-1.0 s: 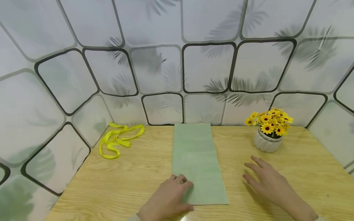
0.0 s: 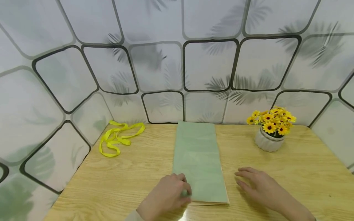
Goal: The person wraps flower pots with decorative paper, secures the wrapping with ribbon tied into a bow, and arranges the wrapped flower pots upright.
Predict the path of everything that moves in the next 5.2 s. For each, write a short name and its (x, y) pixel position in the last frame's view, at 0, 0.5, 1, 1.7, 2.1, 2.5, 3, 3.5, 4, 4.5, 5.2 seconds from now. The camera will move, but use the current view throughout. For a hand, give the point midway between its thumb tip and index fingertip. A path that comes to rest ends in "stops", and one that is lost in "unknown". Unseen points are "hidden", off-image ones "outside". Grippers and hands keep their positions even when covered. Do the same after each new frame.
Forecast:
left hand: (191, 199) (188, 188) (187, 180) (186, 173) (182, 165) (179, 168) (179, 173) (176, 176) (170, 185) (161, 192) (160, 192)
right hand: (235, 178) (229, 189) (217, 194) (213, 196) (217, 198) (223, 198) (229, 199) (237, 200) (240, 200) (245, 199) (249, 199)

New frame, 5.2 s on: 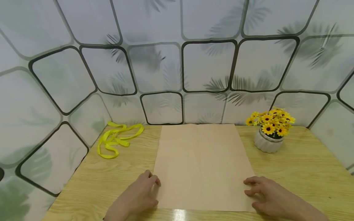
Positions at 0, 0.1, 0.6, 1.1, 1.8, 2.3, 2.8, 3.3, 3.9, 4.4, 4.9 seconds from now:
white pot of yellow flowers: (269, 131) (269, 131) (269, 131) (269, 131) (270, 130) (270, 131) (269, 131) (268, 132) (262, 130) (244, 131) (223, 139)
left hand: (159, 194) (163, 190) (169, 189) (170, 190) (170, 190) (170, 190) (171, 189) (175, 184) (179, 179) (186, 177) (192, 173)
right hand: (248, 201) (248, 201) (247, 198) (270, 151) (275, 138) (274, 136) (275, 136) (274, 136) (266, 135) (246, 137) (227, 144)

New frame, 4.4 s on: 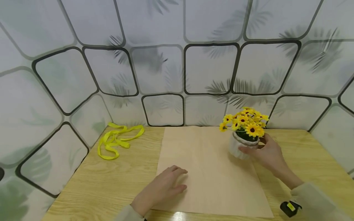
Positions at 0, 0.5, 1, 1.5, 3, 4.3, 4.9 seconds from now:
white pot of yellow flowers: (246, 134) (225, 141) (212, 148) (204, 151) (184, 139) (181, 141) (181, 141)
left hand: (186, 179) (193, 175) (197, 165) (197, 162) (176, 158) (185, 149) (184, 150)
right hand: (247, 139) (228, 146) (215, 152) (208, 155) (188, 142) (193, 145) (195, 147)

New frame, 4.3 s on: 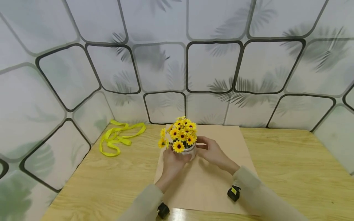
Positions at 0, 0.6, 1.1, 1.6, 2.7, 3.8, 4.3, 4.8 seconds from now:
white pot of yellow flowers: (183, 139) (182, 139) (178, 139) (172, 138) (169, 135) (168, 145) stops
left hand: (187, 148) (185, 148) (182, 146) (177, 145) (175, 143) (178, 147) (177, 148) (178, 154)
right hand: (194, 143) (196, 146) (192, 142) (190, 142) (186, 138) (182, 142) (180, 142) (179, 142)

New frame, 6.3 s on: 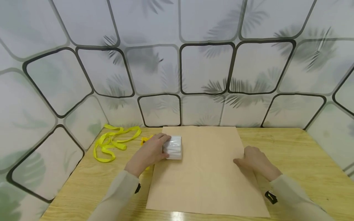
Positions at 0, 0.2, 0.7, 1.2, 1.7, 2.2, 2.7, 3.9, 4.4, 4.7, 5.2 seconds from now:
green and peach wrapping paper: (202, 169) (204, 169) (208, 170) (209, 170) (210, 170) (210, 170) (212, 168) (212, 167) (210, 166) (209, 165) (206, 163)
white pot of yellow flowers: (168, 148) (169, 149) (174, 150) (179, 150) (182, 150) (182, 151) (180, 151) (183, 152) (183, 152) (183, 152) (169, 154)
left hand: (170, 147) (171, 147) (178, 149) (180, 148) (185, 149) (185, 149) (183, 149) (186, 150) (187, 150) (186, 149) (187, 146)
right hand: (239, 159) (243, 162) (247, 159) (248, 159) (248, 159) (254, 155) (255, 149) (231, 119) (215, 117) (207, 117) (194, 120)

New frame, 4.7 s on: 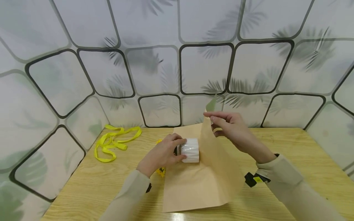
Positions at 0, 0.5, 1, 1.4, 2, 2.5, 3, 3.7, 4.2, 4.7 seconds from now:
green and peach wrapping paper: (208, 164) (205, 162) (204, 158) (201, 159) (196, 158) (190, 157) (189, 156) (187, 159) (186, 164) (189, 166)
white pot of yellow flowers: (183, 150) (167, 150) stops
left hand: (186, 149) (186, 145) (215, 172) (199, 170) (183, 172) (173, 176) (172, 177) (168, 192) (168, 200) (175, 160)
right hand: (207, 117) (194, 120) (188, 122) (187, 122) (191, 119) (201, 117) (208, 117) (210, 119) (199, 129) (196, 132)

